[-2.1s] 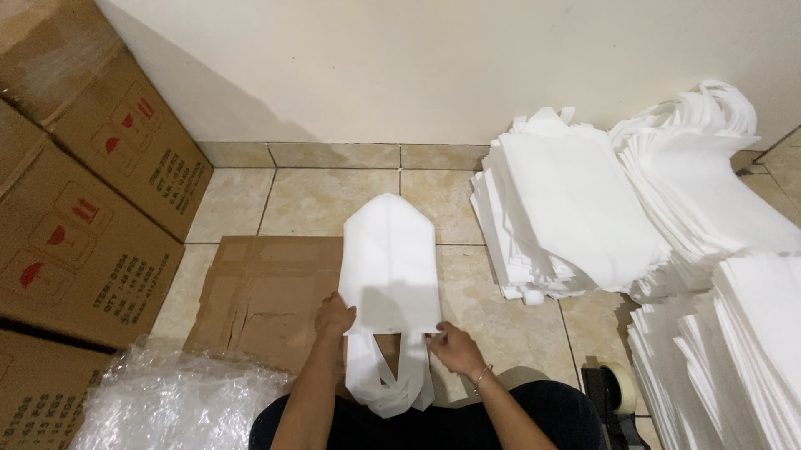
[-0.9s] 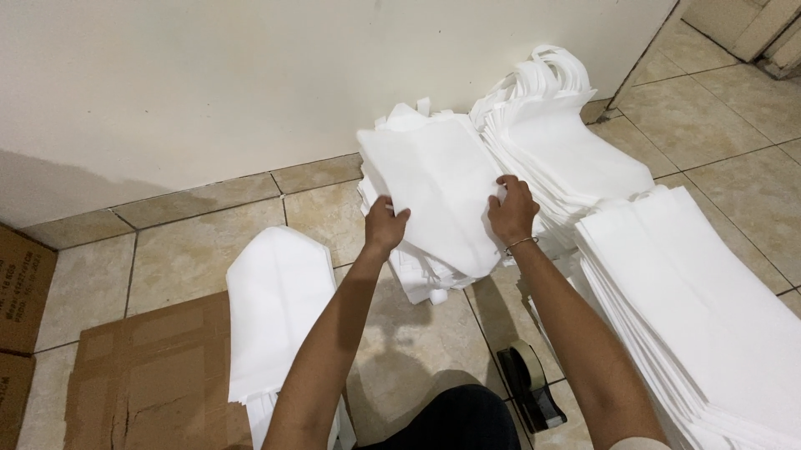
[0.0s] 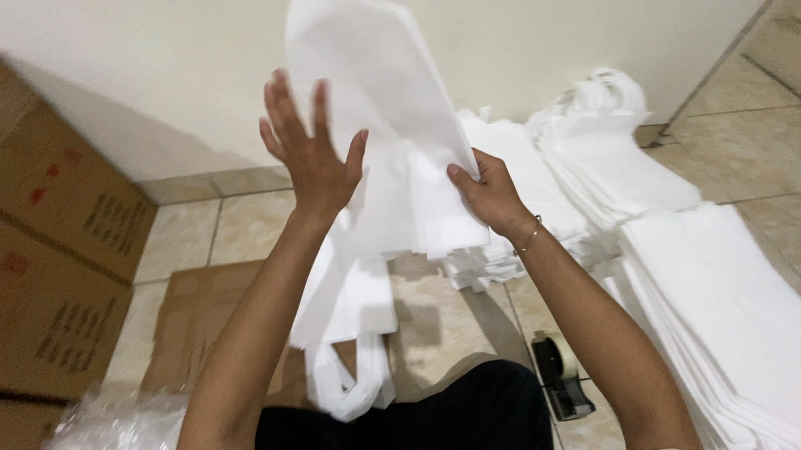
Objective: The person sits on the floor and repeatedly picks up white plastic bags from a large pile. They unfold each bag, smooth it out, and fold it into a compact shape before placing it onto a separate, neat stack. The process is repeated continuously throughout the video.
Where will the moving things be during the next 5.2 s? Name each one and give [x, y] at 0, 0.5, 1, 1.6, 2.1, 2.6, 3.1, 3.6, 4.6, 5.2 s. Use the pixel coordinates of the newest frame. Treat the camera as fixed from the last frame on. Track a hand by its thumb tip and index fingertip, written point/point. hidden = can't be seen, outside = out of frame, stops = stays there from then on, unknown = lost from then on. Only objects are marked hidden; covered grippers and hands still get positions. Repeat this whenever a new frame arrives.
white tote bag: [382, 138] [315, 243] [320, 266] [327, 271] [369, 243] stops
white tote bag: hidden hidden hidden hidden hidden hidden hidden hidden [503, 97] [417, 97]
white tote bag: [516, 175] [516, 175] [516, 175] [516, 175] [516, 175] [516, 175] [496, 175] [499, 157] [519, 102] [580, 114]
left hand: [365, 127]/[320, 83] [295, 284]/[289, 267] [307, 310]/[304, 297] [306, 321]/[294, 308] [394, 252]/[384, 242] [461, 210]/[448, 210] [462, 208]/[448, 211] [496, 167]/[493, 166] [498, 145]/[498, 122] [402, 114]/[401, 113]
right hand: [451, 166]/[446, 169] [374, 248]/[381, 242] [372, 311]/[353, 327] [375, 360]/[386, 357] [457, 224]/[463, 209] [544, 189]/[560, 190] [544, 201]/[558, 199] [540, 164]/[551, 153] [545, 124]/[518, 138] [605, 127]/[589, 144]

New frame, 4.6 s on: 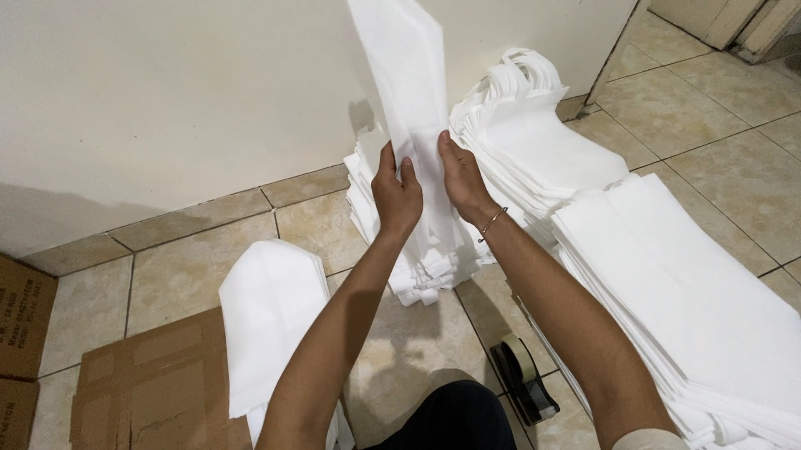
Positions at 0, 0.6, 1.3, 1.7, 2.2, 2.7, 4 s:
white tote bag: [398, 106] [303, 121] [253, 149] [11, 354] [66, 393] [196, 348] [210, 340]
white tote bag: [423, 106] [493, 106] [436, 179] stops
left hand: [404, 160]/[399, 135] [292, 142]/[293, 140] [307, 150]/[310, 144] [288, 248]/[282, 229] [211, 328]/[196, 303] [242, 341]/[236, 325] [264, 371]/[241, 351]
right hand: [449, 130]/[427, 147] [514, 122]/[503, 141] [346, 219]/[346, 168] [313, 220]/[306, 210] [338, 255]/[313, 260] [313, 398]/[327, 373] [335, 313]/[346, 299]

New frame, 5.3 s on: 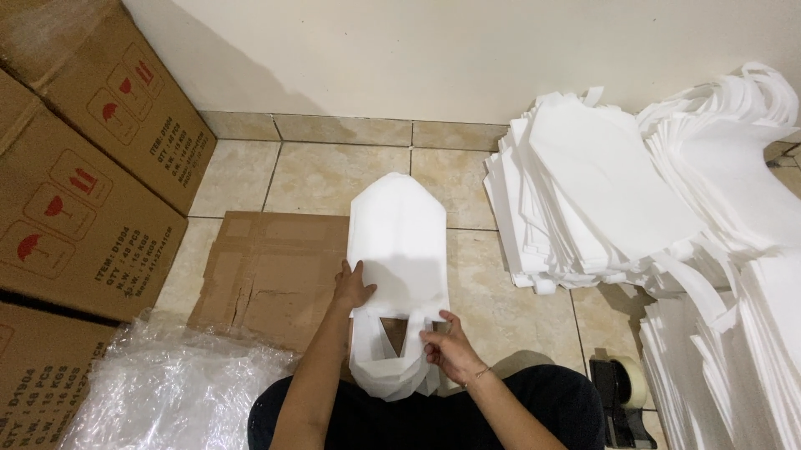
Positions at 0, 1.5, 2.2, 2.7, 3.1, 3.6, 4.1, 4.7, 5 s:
white tote bag: [398, 247] [540, 260] [540, 260] hidden hidden hidden hidden hidden hidden
white tote bag: [607, 175] [619, 170] [605, 134] [396, 243] [397, 248] [400, 248] [413, 242] stops
left hand: [375, 285]/[359, 262] [493, 239]/[484, 227] [524, 131]/[520, 106] [356, 234]/[341, 214] [355, 258]/[350, 243] [376, 271]/[360, 256] [443, 253]/[433, 241] [562, 206]/[538, 199] [563, 205]/[548, 207]
right hand: [422, 334]/[438, 314] [594, 212]/[596, 209] [705, 161]/[671, 154] [449, 292]/[418, 302] [418, 348]/[417, 326] [423, 322]/[431, 304] [533, 235]/[539, 220] [660, 207]/[673, 211] [658, 218]/[675, 211]

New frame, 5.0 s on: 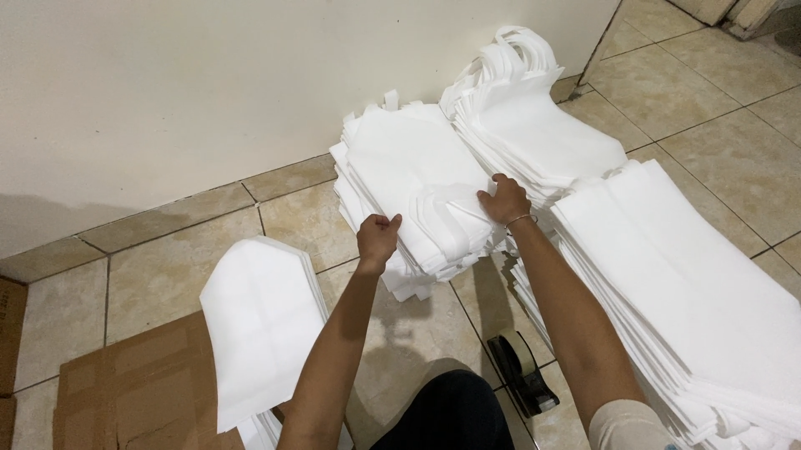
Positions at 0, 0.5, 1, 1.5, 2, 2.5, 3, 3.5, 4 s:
white tote bag: [419, 181] [401, 112] [393, 123] [231, 198] [251, 334] [258, 326] [260, 333] stops
left hand: [395, 217]/[387, 222] [409, 178]/[408, 181] [384, 183]/[354, 153] [179, 227]/[166, 220] [221, 353]/[214, 346] [229, 354]/[221, 354] [257, 327]/[249, 317] [369, 234]/[359, 228] [401, 214]/[380, 221]
right hand: [481, 193]/[495, 179] [468, 152]/[477, 145] [432, 125]/[415, 109] [370, 207]/[319, 215] [294, 416]/[298, 409] [318, 405]/[323, 389] [325, 333]/[334, 314] [475, 184]/[480, 179] [468, 206]/[482, 196]

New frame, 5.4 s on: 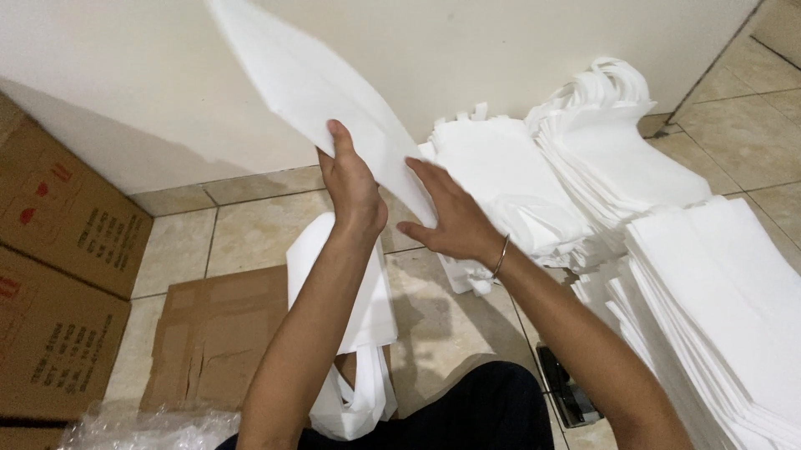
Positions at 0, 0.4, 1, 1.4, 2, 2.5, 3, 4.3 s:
white tote bag: [328, 100] [351, 127] [334, 277] [334, 282] [334, 284] [339, 282] [341, 282] [354, 273]
left hand: [329, 120]/[335, 118] [284, 166]/[212, 140] [308, 311]/[303, 300] [306, 323]/[300, 311] [298, 314]/[279, 314] [315, 313]/[292, 304] [313, 317]/[300, 317] [323, 286]/[301, 277]
right hand: [400, 225]/[405, 159] [404, 206]/[399, 199] [365, 321]/[379, 317] [376, 361]/[387, 338] [382, 302]/[399, 292] [376, 318]/[394, 300] [380, 313]/[388, 300] [398, 266]/[401, 251]

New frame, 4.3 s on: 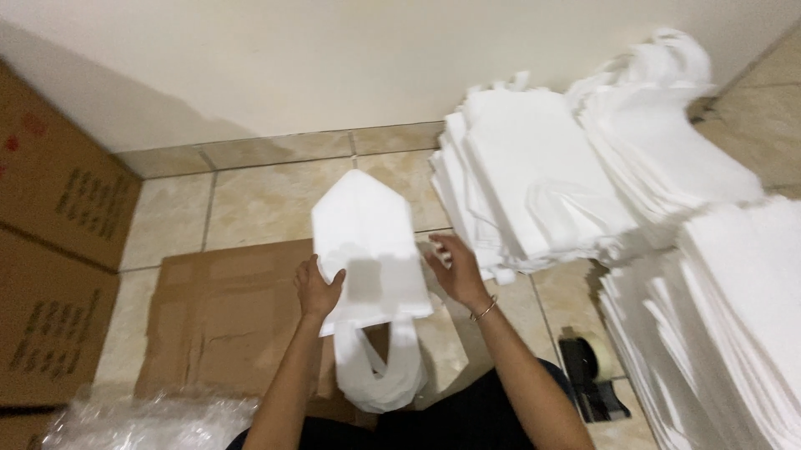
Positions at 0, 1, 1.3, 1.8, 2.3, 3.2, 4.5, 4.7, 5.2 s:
white tote bag: [541, 169] [543, 164] [540, 140] [637, 115] [544, 115] [367, 251] stops
white tote bag: hidden hidden hidden [546, 159] [546, 159] [546, 159] [537, 165] [539, 166] [580, 143]
left hand: [341, 269]/[315, 257] [505, 191]/[498, 193] [529, 162]/[526, 165] [576, 188]/[556, 169] [461, 104]/[444, 89] [334, 257]/[322, 248] [486, 216]/[469, 214] [498, 213]/[491, 214] [604, 187]/[616, 184]
right hand: [427, 252]/[430, 236] [597, 203]/[611, 192] [593, 155]/[599, 146] [645, 125]/[635, 117] [757, 157]/[697, 118] [399, 341]/[398, 342] [580, 195]/[591, 191] [573, 214]/[583, 210] [583, 141]/[587, 142]

